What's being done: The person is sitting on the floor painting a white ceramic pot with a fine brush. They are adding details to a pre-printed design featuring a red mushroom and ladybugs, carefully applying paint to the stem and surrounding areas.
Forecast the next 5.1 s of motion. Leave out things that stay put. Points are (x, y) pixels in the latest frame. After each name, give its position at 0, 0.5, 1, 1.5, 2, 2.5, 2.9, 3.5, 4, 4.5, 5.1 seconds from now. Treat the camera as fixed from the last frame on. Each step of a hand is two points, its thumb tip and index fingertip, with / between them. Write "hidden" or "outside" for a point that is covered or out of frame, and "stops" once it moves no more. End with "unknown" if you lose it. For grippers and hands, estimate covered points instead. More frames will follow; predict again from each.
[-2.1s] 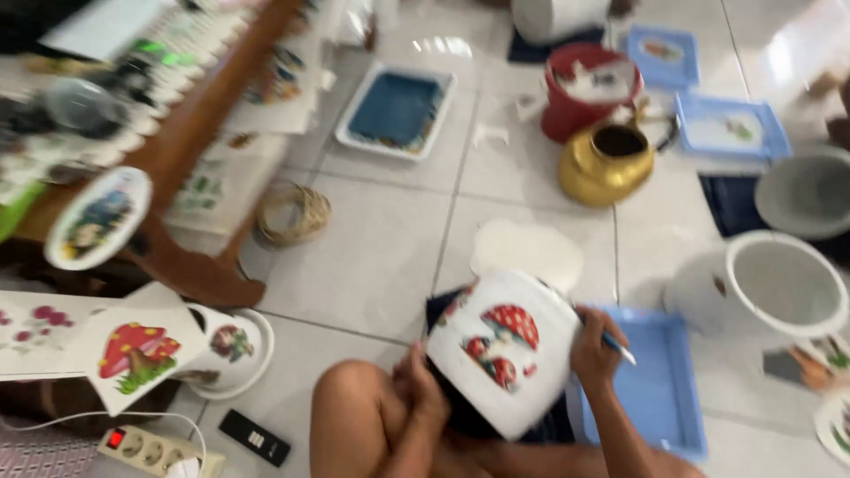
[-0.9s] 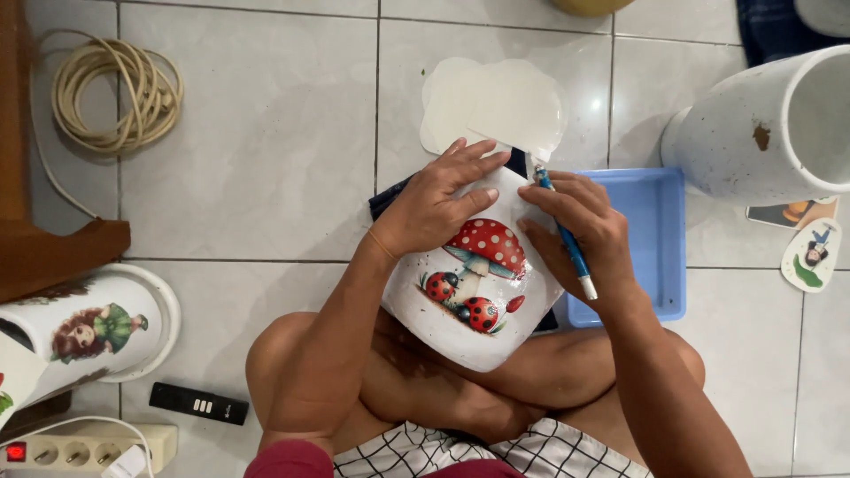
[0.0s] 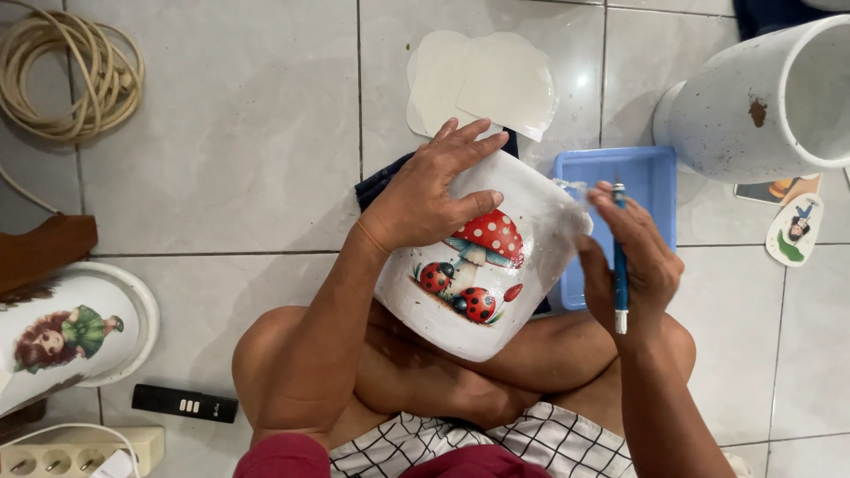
blue-handled fine-tipped craft tool: (620, 256) (616, 291) (599, 276) (595, 275) (592, 275) (587, 278) (590, 280) (589, 285) (592, 292) (590, 300) (584, 306)
left hand: (495, 199)/(504, 144) (493, 215)/(506, 137) (491, 219)/(506, 139) (490, 218)/(505, 138) (490, 218)/(506, 138) (493, 218)/(507, 137) stops
right hand: (576, 242)/(597, 200) (569, 257)/(569, 246) (546, 243)/(556, 237) (543, 240)/(553, 235) (544, 238)/(551, 236) (541, 239)/(547, 240) (546, 241)/(552, 242) (548, 247)/(556, 249) (552, 254)/(560, 252) (556, 262)/(562, 259) (557, 270)/(559, 268)

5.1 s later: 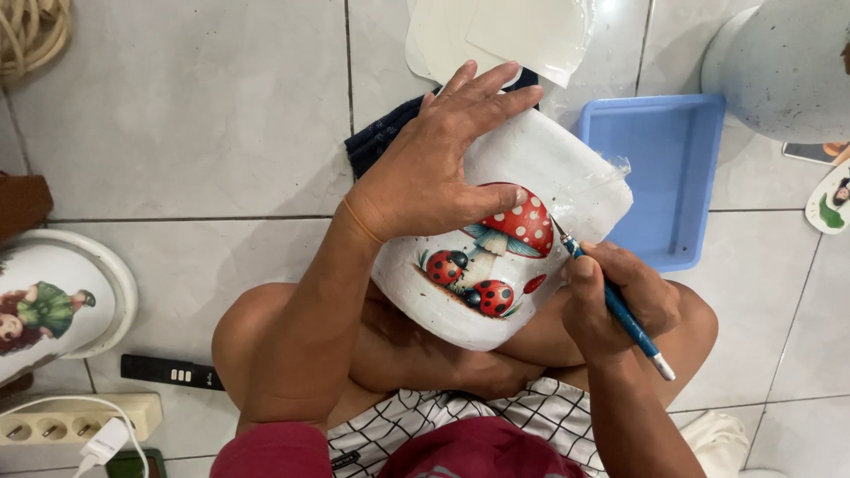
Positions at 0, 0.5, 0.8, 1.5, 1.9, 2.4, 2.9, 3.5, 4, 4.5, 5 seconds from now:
blue-handled fine-tipped craft tool: (615, 303) (609, 309) (606, 313) (596, 326) (586, 333) (577, 345) (571, 350) (571, 354) (594, 305) (604, 308) (601, 314)
left hand: (518, 196)/(542, 93) (519, 197)/(543, 91) (518, 196)/(542, 92) (517, 195)/(541, 89) (516, 198)/(540, 92) (524, 197)/(540, 91) (522, 197)/(540, 91) (522, 197)/(538, 89) (520, 195)/(538, 90) (519, 196)/(538, 90) (528, 178)/(535, 88)
right hand: (587, 260)/(586, 254) (587, 270)/(587, 262) (588, 277)/(585, 262) (584, 289)/(578, 278) (581, 296)/(568, 291) (576, 306)/(563, 304) (572, 310)/(568, 302) (574, 313)/(563, 313) (577, 257)/(584, 250) (590, 258)/(595, 248) (600, 265)/(598, 256)

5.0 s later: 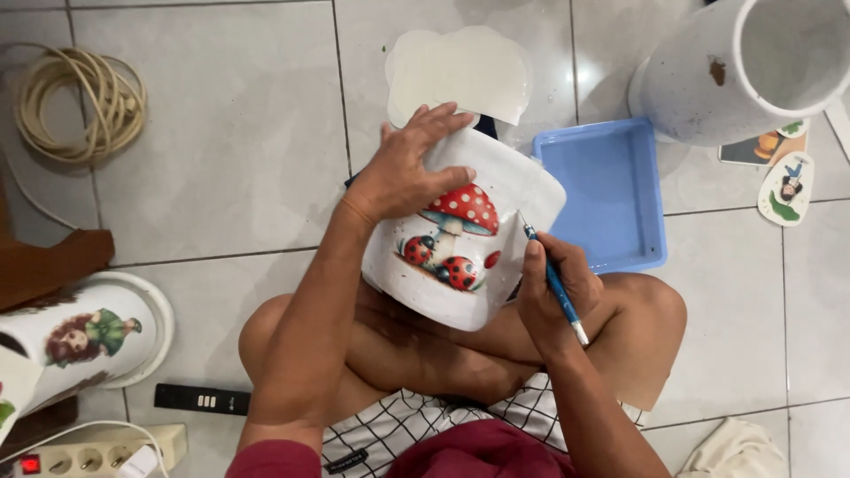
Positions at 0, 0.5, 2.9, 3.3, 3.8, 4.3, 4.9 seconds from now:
white ceramic pot with mushroom and ladybug design: (462, 227) (466, 240) (468, 238) (468, 227) (472, 234) (484, 235) (474, 229)
blue-handled fine-tipped craft tool: (554, 281) (605, 344) hidden (639, 289) (617, 265) (641, 344) (553, 309)
left hand: (476, 178)/(475, 118) (492, 198)/(500, 143) (340, 266)/(304, 238) (350, 253)/(326, 220) (348, 224)/(326, 196) (390, 178)/(370, 155) (424, 189)/(394, 157)
right hand: (545, 240)/(544, 236) (595, 308)/(593, 305) (595, 230)/(597, 216) (645, 239)/(646, 208) (615, 223)/(614, 194) (647, 323)/(660, 276) (528, 278)/(526, 272)

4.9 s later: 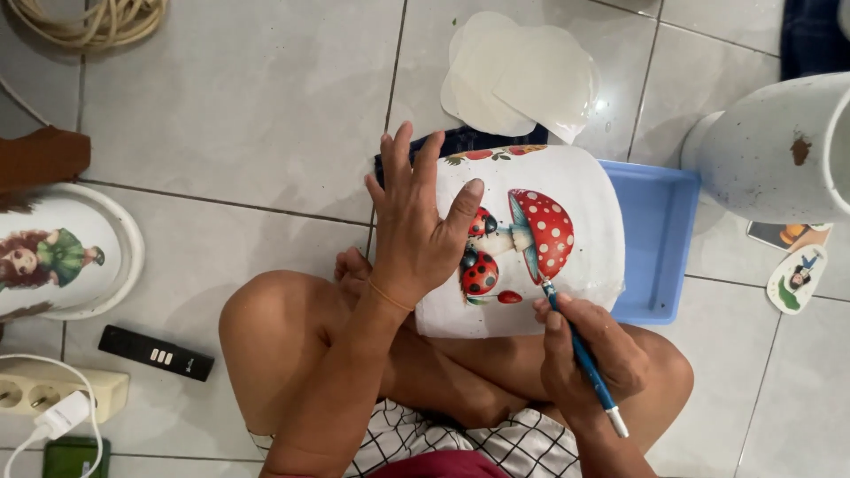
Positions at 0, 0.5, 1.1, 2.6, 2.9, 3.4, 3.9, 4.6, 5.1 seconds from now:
right hand: (561, 311)/(560, 303) (542, 298)/(553, 296) (540, 299)/(552, 294) (539, 307)/(550, 305) (541, 309)/(550, 306) (546, 312)/(554, 308) (546, 318)/(558, 316) (548, 321)/(561, 314) (551, 326)/(563, 319)

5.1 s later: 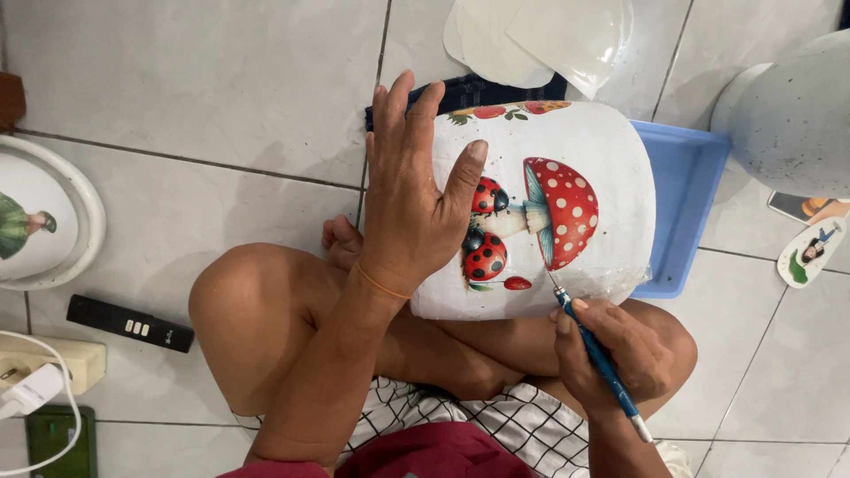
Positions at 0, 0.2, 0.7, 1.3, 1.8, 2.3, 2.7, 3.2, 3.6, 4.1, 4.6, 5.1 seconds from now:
white ceramic pot with mushroom and ladybug design: (533, 212) (533, 213) (533, 212) (532, 219) stops
blue-handled fine-tipped craft tool: (600, 358) (605, 360) (626, 356) (669, 319) (671, 334) (636, 321) (635, 323) (628, 328) (629, 333) (602, 341) (601, 345) (596, 340)
left hand: (478, 147)/(441, 86) (480, 147)/(441, 85) (478, 149)/(441, 87) (479, 147)/(441, 84) (474, 131)/(442, 79) (469, 123)/(443, 80) (469, 126)/(439, 80) (467, 126)/(440, 84) (469, 127)/(442, 84) (472, 135)/(443, 89) (476, 141)/(443, 93) (475, 144)/(442, 93)
right hand: (561, 313)/(575, 306) (568, 312)/(580, 305) (578, 309)/(594, 307) (588, 302)/(601, 291) (605, 302)/(614, 294) (589, 289)/(593, 288) (586, 290)/(590, 289) (579, 297)/(583, 294) (579, 300)/(586, 296) (570, 300)/(573, 293) (568, 301)/(575, 293) (567, 291)/(574, 286)

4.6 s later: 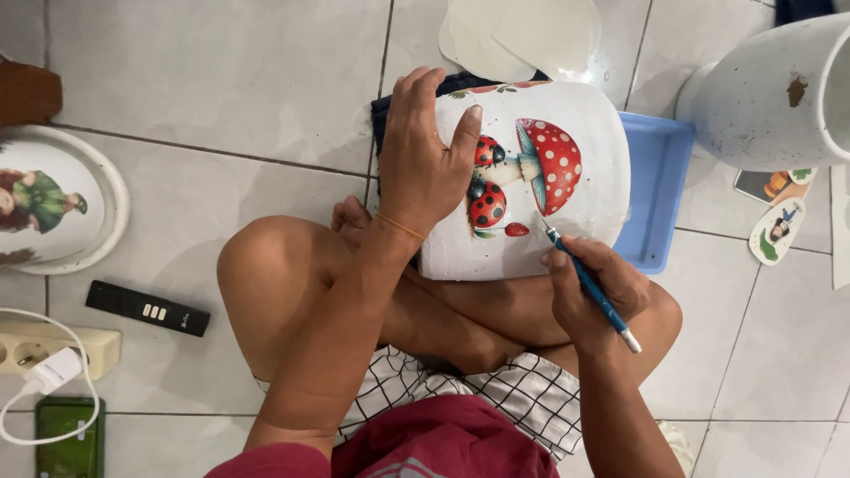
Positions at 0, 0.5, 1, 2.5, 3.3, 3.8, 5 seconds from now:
white ceramic pot with mushroom and ladybug design: (522, 182) (523, 180) (521, 184) (504, 185) (511, 192) (471, 187) (507, 204)
blue-handled fine-tipped craft tool: (591, 285) (586, 279) (651, 269) (657, 123) (724, 151) (640, 400) (637, 351)
left hand: (474, 109)/(444, 73) (474, 111)/(443, 73) (469, 110)/(442, 75) (377, 238)/(340, 207) (398, 245)/(339, 199) (601, 100)/(555, 87) outside
right hand: (560, 249)/(566, 243) (558, 239)/(565, 235) (661, 232)/(673, 203) (602, 88)/(580, 112) (736, 90)/(694, 64) (642, 354)/(626, 327) (647, 319)/(623, 291)

